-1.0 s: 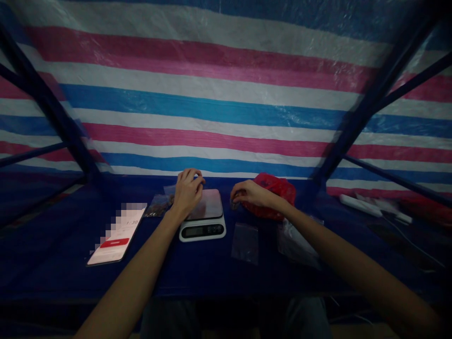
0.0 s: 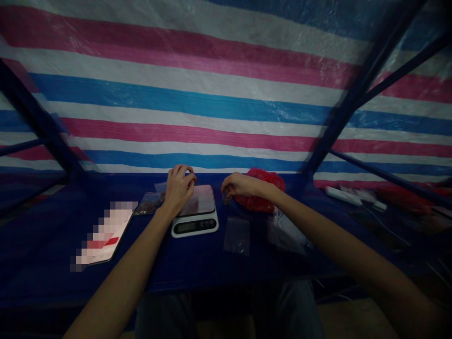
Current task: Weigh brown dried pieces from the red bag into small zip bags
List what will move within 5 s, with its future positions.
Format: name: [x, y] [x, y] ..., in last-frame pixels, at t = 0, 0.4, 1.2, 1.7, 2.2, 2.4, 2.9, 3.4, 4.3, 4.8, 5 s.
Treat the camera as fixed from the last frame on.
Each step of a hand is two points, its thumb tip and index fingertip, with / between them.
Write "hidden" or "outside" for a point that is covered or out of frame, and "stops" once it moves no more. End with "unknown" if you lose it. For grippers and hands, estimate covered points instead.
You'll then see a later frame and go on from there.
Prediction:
right hand: [228, 196]/[222, 197] [261, 177]/[253, 181] [255, 188]/[250, 189] [272, 170]/[269, 165] [225, 194]/[222, 191] [228, 192]/[224, 194] [228, 193]/[222, 196] [266, 183]/[259, 189] [254, 183]/[254, 184] [254, 189]/[247, 185] [244, 196]/[244, 190]

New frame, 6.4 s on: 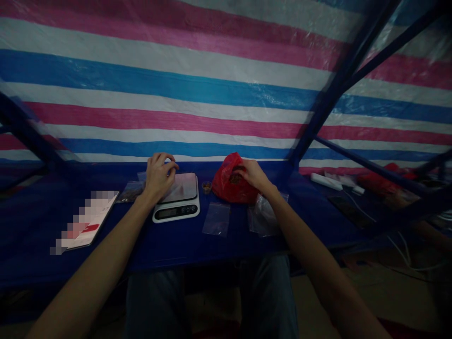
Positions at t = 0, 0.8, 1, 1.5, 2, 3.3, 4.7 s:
left hand: [173, 167]/[178, 170] [173, 167]/[179, 170] [173, 168]/[178, 171] [173, 168]/[178, 171] [173, 168]/[177, 171] [201, 189]/[209, 184] [187, 170]/[195, 166]
right hand: [236, 170]/[232, 170] [216, 171]/[210, 172] [208, 180]/[202, 183] [208, 186]/[206, 190] [201, 175]/[199, 180] [209, 198]/[210, 196] [251, 167]/[241, 172]

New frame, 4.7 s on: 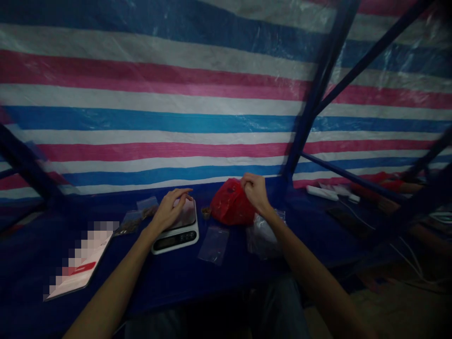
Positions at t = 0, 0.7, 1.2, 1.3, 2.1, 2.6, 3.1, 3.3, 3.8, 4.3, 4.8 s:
small clear plastic cup: [206, 213] [206, 213] [206, 213] [206, 213] [206, 213] [206, 213] [206, 213] [206, 213] [200, 202] [179, 208] [179, 208]
small clear zip bag: [213, 245] [213, 245] [213, 245] [213, 245] [205, 212] [187, 194] [166, 188] [166, 190] [163, 190] [166, 192] [168, 193]
left hand: [185, 196]/[193, 191] [193, 203]/[199, 199] [189, 201]/[193, 199] [192, 201]/[193, 203] [209, 218]/[213, 200] [182, 196]/[191, 187] [166, 189]/[170, 182] [166, 190]/[170, 183] [170, 190]/[171, 178] [173, 192]/[171, 183] [173, 194]/[172, 194]
right hand: [246, 188]/[236, 193] [235, 200]/[230, 203] [233, 196]/[232, 199] [223, 206]/[227, 211] [215, 209]/[211, 210] [213, 211]/[203, 213] [203, 235]/[191, 241] [204, 223]/[195, 231] [196, 208]/[193, 189] [192, 207]/[187, 190] [229, 202]/[227, 205]

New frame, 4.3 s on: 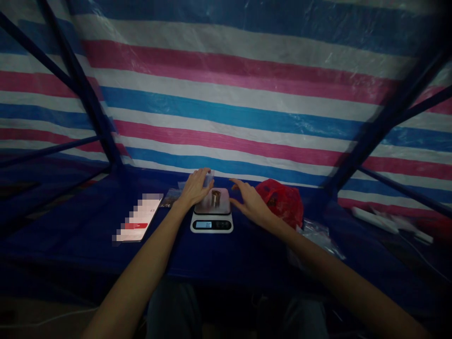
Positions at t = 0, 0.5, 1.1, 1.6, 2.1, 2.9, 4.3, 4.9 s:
small clear zip bag: [208, 179] [209, 180] [207, 179] [203, 176] [202, 176] [202, 176] [195, 174] [205, 179]
left hand: [213, 181]/[211, 172] [211, 182]/[210, 182] [208, 181]/[208, 177] [203, 177]/[203, 172] [203, 177]/[204, 172] [202, 177]/[203, 171] [199, 173]/[198, 164] [208, 182]/[209, 172]
right hand: [231, 199]/[229, 181] [263, 203]/[261, 205] [270, 193]/[264, 193] [255, 176]/[253, 173] [216, 187]/[214, 185] [222, 182]/[216, 180] [214, 186]/[213, 188] [214, 197]/[217, 184]

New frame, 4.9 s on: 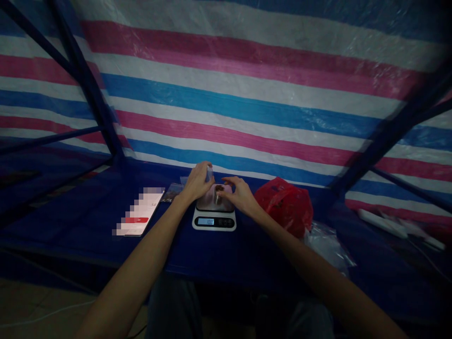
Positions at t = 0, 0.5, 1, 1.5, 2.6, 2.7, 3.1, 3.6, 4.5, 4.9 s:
small clear plastic cup: [219, 193] [221, 193] [221, 192] [246, 189] [242, 193] [243, 193] [260, 186] [247, 196] hidden hidden
small clear zip bag: [209, 174] [209, 175] [206, 174] [230, 189] [234, 195] [235, 195] [234, 195] [221, 192] [250, 194] [255, 198]
left hand: [212, 177]/[213, 167] [213, 175]/[214, 169] [208, 174]/[212, 169] [235, 190]/[237, 187] [240, 198]/[242, 190] [240, 198]/[243, 189] [243, 179]/[238, 173] [232, 175]/[227, 177] [249, 182]/[250, 190] [250, 183]/[248, 191]
right hand: [217, 193]/[221, 179] [216, 198]/[219, 186] [215, 197]/[219, 189] [243, 196]/[245, 185] [249, 196]/[239, 188] [250, 197]/[238, 189] [263, 186]/[260, 174] [247, 196]/[242, 190] [263, 187]/[261, 198] [265, 188]/[264, 198]

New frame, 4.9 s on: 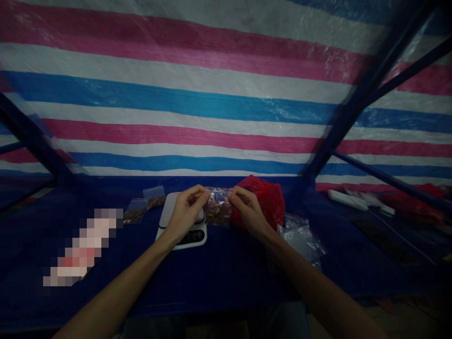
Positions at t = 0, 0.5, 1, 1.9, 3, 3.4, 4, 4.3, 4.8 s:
small clear zip bag: [218, 206] [221, 216] [220, 226] [149, 195] hidden hidden hidden hidden hidden
left hand: [211, 191]/[211, 200] [220, 200]/[217, 206] [223, 205]/[218, 213] [147, 188]/[148, 179] [163, 182]/[169, 176] [164, 182]/[170, 179] [165, 183]/[170, 180] [163, 183]/[168, 182] [166, 186]/[171, 185]
right hand: [228, 194]/[230, 204] [224, 198]/[223, 209] [220, 203]/[225, 216] [301, 241]/[283, 235] [241, 201]/[238, 196] [259, 191]/[252, 191] [252, 203]/[244, 205] [251, 190]/[245, 194] [212, 202]/[207, 206]

